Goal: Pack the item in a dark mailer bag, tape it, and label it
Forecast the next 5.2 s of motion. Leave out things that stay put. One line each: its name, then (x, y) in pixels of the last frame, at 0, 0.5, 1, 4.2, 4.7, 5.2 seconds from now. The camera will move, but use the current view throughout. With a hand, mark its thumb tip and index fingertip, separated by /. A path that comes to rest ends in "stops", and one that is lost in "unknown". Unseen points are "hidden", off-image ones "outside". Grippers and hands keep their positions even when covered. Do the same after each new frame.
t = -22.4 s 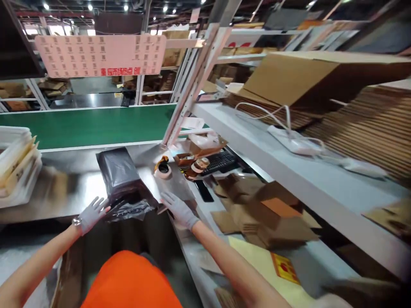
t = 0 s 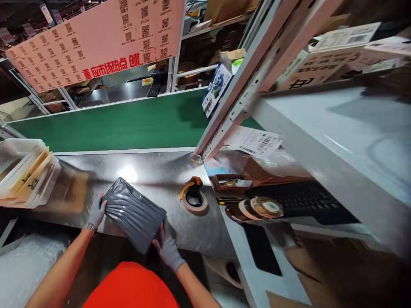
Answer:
dark mailer bag package: (134, 214) (127, 205) (124, 210) (131, 203) stops
white shipping label: (254, 141) (254, 141) (182, 163) (125, 192) stops
right hand: (152, 238)/(155, 219) (212, 181)/(212, 175) (185, 169)/(189, 175) (112, 204)/(114, 201) (120, 200)/(123, 200) (120, 203)/(120, 204)

